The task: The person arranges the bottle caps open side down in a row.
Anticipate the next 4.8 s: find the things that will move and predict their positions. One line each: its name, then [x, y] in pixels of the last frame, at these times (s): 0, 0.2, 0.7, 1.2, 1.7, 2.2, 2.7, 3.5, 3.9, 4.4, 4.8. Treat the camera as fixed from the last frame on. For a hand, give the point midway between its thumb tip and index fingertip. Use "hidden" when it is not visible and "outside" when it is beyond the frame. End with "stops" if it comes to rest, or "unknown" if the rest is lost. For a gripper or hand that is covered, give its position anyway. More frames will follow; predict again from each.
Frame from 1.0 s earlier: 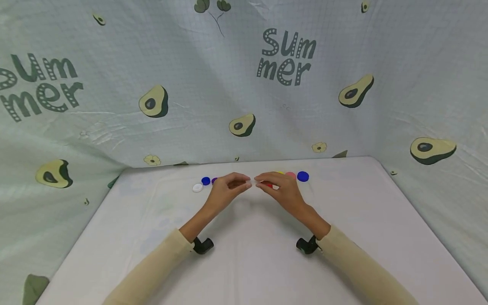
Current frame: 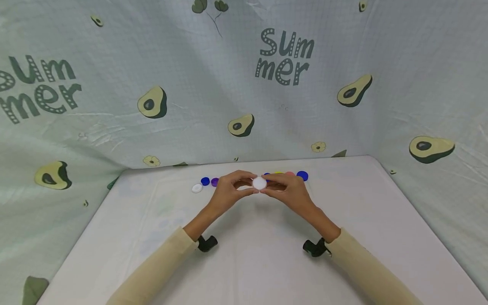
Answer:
white bottle cap: [259, 183] [263, 183] [270, 180] [274, 179] [275, 180] [277, 180] [281, 181] [279, 181] [279, 183] stops
left hand: [253, 185] [257, 185] [265, 181] [269, 181] [271, 181] [272, 180] [277, 182] [274, 182] [273, 184] [275, 188] [273, 188]
right hand: [259, 186] [263, 186] [270, 181] [273, 182] [274, 182] [277, 180] [281, 182] [279, 183] [278, 184] stops

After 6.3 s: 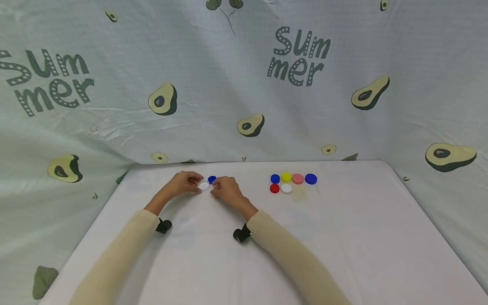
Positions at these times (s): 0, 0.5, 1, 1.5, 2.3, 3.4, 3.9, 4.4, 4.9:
white bottle cap: [204, 186] [207, 189] [208, 189] [215, 187] [238, 189] [273, 192] [280, 185] [285, 185] [290, 183]
left hand: [199, 184] [203, 189] [203, 189] [210, 188] [233, 191] [267, 191] [271, 183] [280, 186] [285, 184]
right hand: [208, 189] [208, 190] [208, 189] [215, 188] [238, 192] [273, 194] [281, 186] [286, 189] [290, 186]

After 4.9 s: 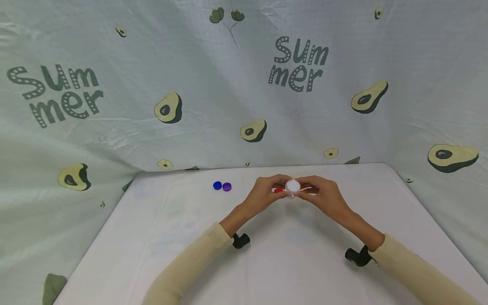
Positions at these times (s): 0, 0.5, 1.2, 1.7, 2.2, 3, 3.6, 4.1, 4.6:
white bottle cap: [293, 186] [300, 183] [305, 185] [302, 186] [303, 189] stops
left hand: [289, 187] [296, 184] [301, 185] [298, 187] [297, 190] [298, 195] [292, 193] [238, 186] [220, 183]
right hand: [293, 189] [300, 187] [304, 187] [303, 188] [303, 191] [302, 194] [304, 193] [271, 191] [232, 183]

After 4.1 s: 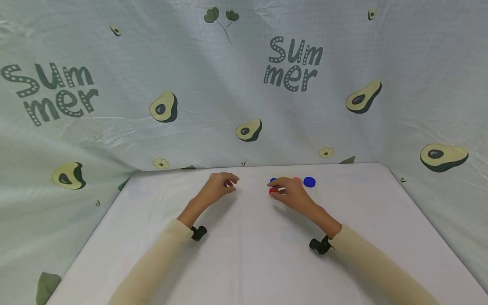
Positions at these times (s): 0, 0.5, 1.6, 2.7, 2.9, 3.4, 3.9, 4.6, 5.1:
purple bottle cap: [223, 186] [223, 186] [222, 184] [233, 181] [235, 181] [241, 181] [250, 179] [268, 179] [286, 177]
left hand: [234, 185] [216, 182] [218, 184] [228, 181] [230, 181] [237, 182] [246, 180] [262, 181] [279, 176]
right hand: [266, 190] [228, 182] [221, 185] [231, 181] [233, 182] [240, 183] [251, 181] [267, 182] [287, 180]

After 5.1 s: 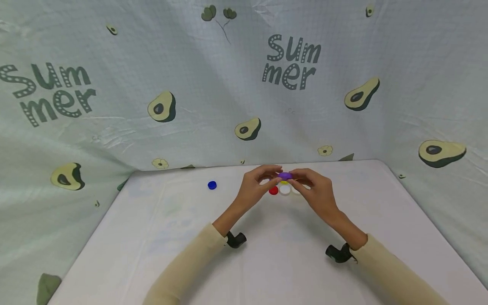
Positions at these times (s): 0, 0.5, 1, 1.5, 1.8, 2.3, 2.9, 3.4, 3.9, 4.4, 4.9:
purple bottle cap: [285, 175] [300, 177] [308, 177] [312, 175] [312, 178] [310, 178] [311, 182] stops
left hand: [278, 175] [294, 178] [304, 177] [308, 176] [307, 177] [307, 180] [308, 182] [310, 183] [308, 184] [308, 185] [308, 187]
right hand: [287, 179] [299, 181] [308, 180] [311, 178] [311, 181] [308, 182] [311, 183] [314, 184] [312, 184] [310, 185] [310, 188]

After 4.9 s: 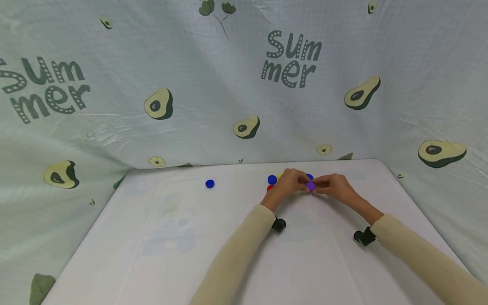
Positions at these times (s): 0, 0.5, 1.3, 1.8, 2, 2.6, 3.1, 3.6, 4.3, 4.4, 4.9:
blue bottle cap: [210, 184] [210, 184] [210, 184] [210, 184] [210, 184] [210, 184] [210, 184] [211, 185] [216, 186] [217, 189] [226, 193]
left hand: [307, 187] [305, 190] [225, 180] [200, 181] [199, 184] [201, 184] [205, 185] [206, 185] [211, 187] [212, 190] [220, 194]
right hand: [309, 187] [309, 189] [281, 197] [225, 190] [214, 185] [210, 183] [210, 184] [210, 186] [216, 187] [217, 190] [226, 194]

